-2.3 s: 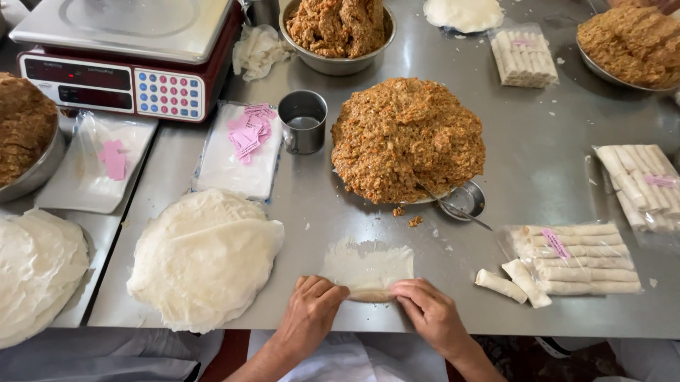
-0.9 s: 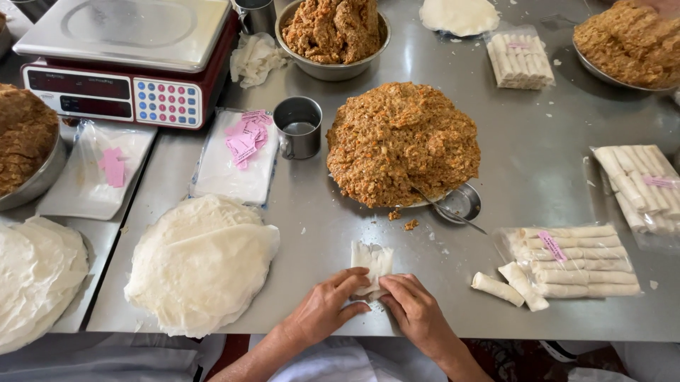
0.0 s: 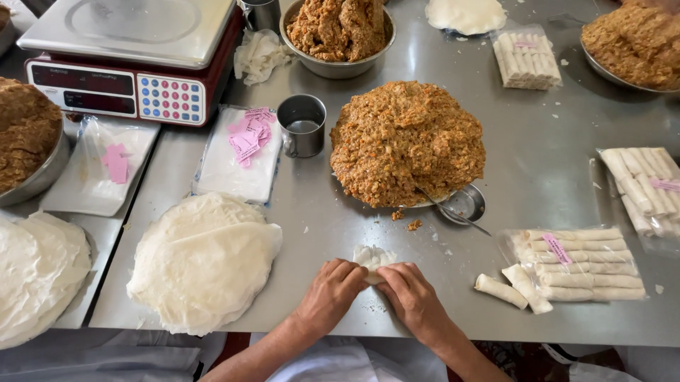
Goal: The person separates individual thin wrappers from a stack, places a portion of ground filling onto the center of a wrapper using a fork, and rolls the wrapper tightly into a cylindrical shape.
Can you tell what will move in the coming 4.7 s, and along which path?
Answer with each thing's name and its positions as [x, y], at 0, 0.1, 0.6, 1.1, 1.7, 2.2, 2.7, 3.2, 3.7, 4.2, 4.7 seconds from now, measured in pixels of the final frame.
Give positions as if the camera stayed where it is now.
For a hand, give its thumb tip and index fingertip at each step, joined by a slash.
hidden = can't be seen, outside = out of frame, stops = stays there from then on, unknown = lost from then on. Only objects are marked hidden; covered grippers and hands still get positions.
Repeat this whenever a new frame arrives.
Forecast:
spring roll: [373, 272] [371, 267] [373, 261] [377, 246] [438, 295] [469, 301] stops
plastic pack of spring rolls: [578, 264] [578, 264] [578, 264] [578, 264] [578, 264] [578, 264] [576, 241] [566, 189] [552, 158] stops
left hand: [366, 283]/[364, 278] [370, 275]/[362, 268] [361, 268]/[367, 249] [357, 253]/[370, 233] [429, 283]/[425, 288] [460, 324]/[463, 277] [547, 283]/[536, 245] [552, 293]/[561, 248] [501, 309]/[505, 281] [422, 270]/[426, 254] [411, 260]/[415, 256]
right hand: [380, 285]/[380, 270] [380, 277]/[380, 266] [387, 271]/[381, 254] [387, 257]/[385, 238] [449, 308]/[450, 289] [604, 327]/[612, 305] [584, 257]/[577, 262] [566, 197]/[570, 196] [552, 164]/[557, 164] [512, 239]/[509, 225] [467, 205]/[461, 222]

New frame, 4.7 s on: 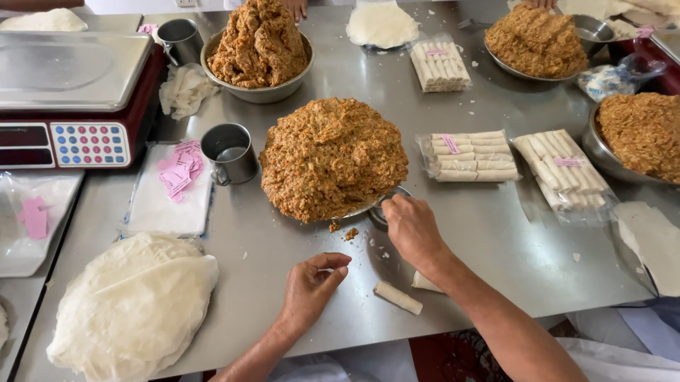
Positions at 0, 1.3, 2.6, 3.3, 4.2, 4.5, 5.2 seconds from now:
metal fork: [379, 208] [419, 156] [404, 185] [402, 149] [418, 180] [410, 170] [406, 170]
left hand: [345, 268]/[350, 264] [381, 248]/[378, 227] [395, 242]/[390, 233] [383, 243]/[378, 237] [382, 246]/[379, 234] [379, 244]/[376, 235] [369, 239]/[368, 231]
right hand: [396, 206]/[394, 224] [427, 173]/[424, 163] [409, 190]/[403, 186] [419, 171]/[409, 162] [436, 194]/[430, 198] [421, 180]/[417, 183] [408, 175]/[407, 168]

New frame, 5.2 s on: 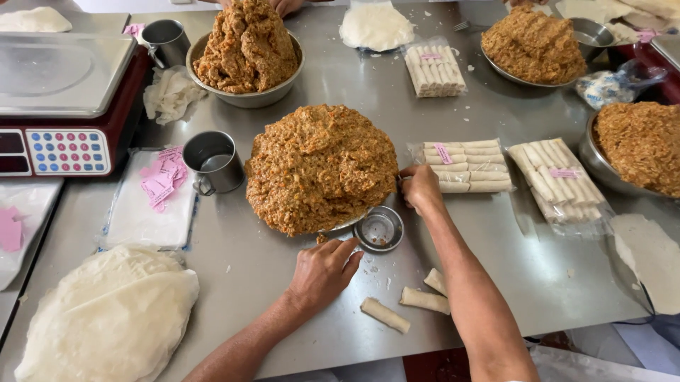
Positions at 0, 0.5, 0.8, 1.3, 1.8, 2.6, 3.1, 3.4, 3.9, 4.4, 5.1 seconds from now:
metal fork: [399, 178] [407, 147] [385, 159] [386, 173] [420, 183] [395, 141] [400, 163] [400, 172] [408, 169] [422, 192] [398, 178]
left hand: [359, 253]/[358, 244] [345, 249]/[344, 243] [338, 245]/[333, 237] [334, 246]/[332, 231] [340, 265]/[339, 246] [365, 258]/[361, 209] [350, 252]/[341, 212] [341, 249]/[335, 216] [344, 251]/[341, 219] [373, 213]/[358, 177] [409, 128]/[376, 127]
right hand: [402, 183]/[400, 176] [412, 161]/[409, 152] [408, 175]/[393, 166] [407, 189]/[395, 181] [451, 199]/[445, 204] [408, 156]/[401, 162] [410, 170]/[396, 164] [412, 180]/[399, 173] [417, 187]/[413, 180] [444, 207]/[437, 206] [409, 190]/[408, 193]

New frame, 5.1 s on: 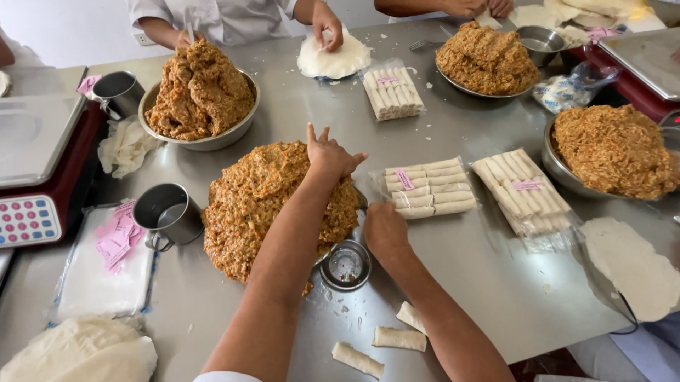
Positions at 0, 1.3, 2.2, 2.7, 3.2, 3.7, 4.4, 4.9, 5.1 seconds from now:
metal fork: [363, 206] [327, 208] [366, 204] [360, 184] [354, 176] [324, 189] [342, 145] [347, 154] [339, 153]
left hand: [368, 155]/[338, 155] [341, 100]/[324, 136] [337, 129]/[323, 149] [336, 126]/[320, 149] [315, 129]/[304, 143] [279, 133]/[279, 135] [212, 202]/[230, 186] [158, 248]/[190, 221] [121, 280]/[166, 248]
right hand: [376, 218]/[376, 219] [340, 224]/[333, 211] [374, 212]/[370, 209] [369, 189]/[360, 187] [365, 183]/[357, 181] [338, 198]/[328, 192] [360, 156]/[356, 149] [361, 161]/[353, 159] [346, 154]/[339, 152]

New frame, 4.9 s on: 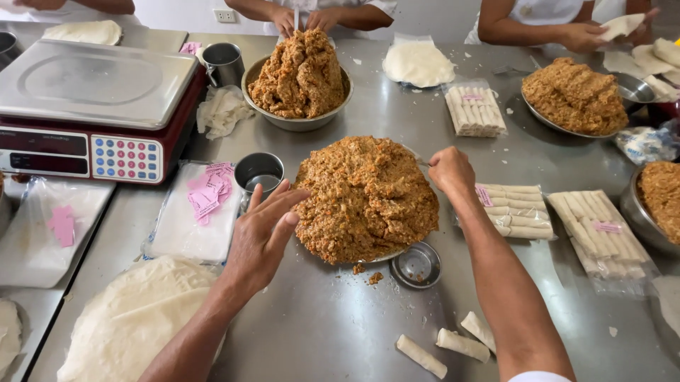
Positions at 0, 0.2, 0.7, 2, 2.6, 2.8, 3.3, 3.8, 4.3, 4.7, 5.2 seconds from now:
metal fork: [422, 161] [418, 159] [441, 154] [439, 193] [438, 187] [437, 188] [423, 171] [402, 199] [411, 185] [420, 196] [343, 259]
left hand: [298, 210]/[313, 193] [267, 231]/[289, 212] [292, 314]/[302, 272] [303, 345]/[311, 321] [302, 341]/[309, 320] [302, 340]/[309, 320] [299, 341]/[307, 321] [301, 329]/[291, 286] [268, 269]/[275, 244] [256, 275]/[277, 254] [263, 280]/[284, 259]
right hand: [435, 171]/[427, 168] [425, 162]/[418, 158] [469, 163]/[456, 159] [439, 197]/[432, 195] [438, 191]/[432, 187] [436, 191]/[432, 187] [433, 179]/[427, 179] [423, 205]/[416, 202] [443, 192]/[431, 185] [458, 201]/[453, 198] [370, 256]/[366, 254]

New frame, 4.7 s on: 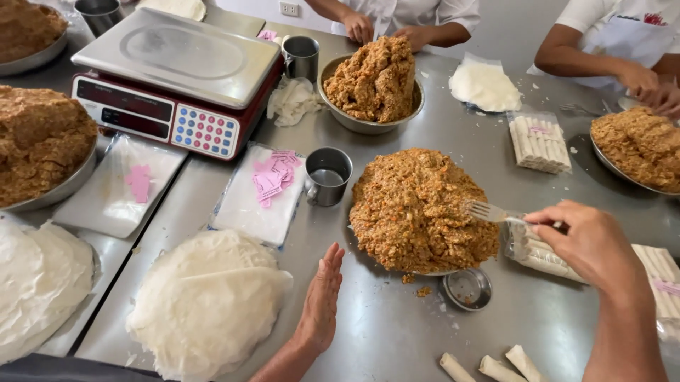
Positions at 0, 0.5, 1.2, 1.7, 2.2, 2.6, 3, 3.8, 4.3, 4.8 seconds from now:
metal fork: [507, 218] [417, 263] [426, 278] [414, 224] [413, 258] [362, 232] [448, 220] [466, 242] [478, 255] [478, 255]
thin white wrapper: hidden hidden hidden hidden hidden hidden hidden [226, 301] [233, 308] [256, 284]
left hand: [321, 263]/[334, 246] [326, 269]/[340, 252] [326, 261]/[340, 250] [328, 263]/[344, 252] [318, 271]/[337, 258] [314, 278]/[336, 262] [316, 290]/[333, 265] [234, 348]/[227, 327] [228, 345]/[227, 336] [226, 295]/[231, 293]
right hand: [535, 230]/[527, 225] [431, 266]/[425, 264] [460, 285]/[444, 293] [439, 243]/[427, 236] [451, 272]/[435, 262] [379, 243]/[384, 239] [468, 237]/[461, 229] [427, 233]/[425, 222] [253, 328]/[248, 319] [278, 318]/[273, 293]

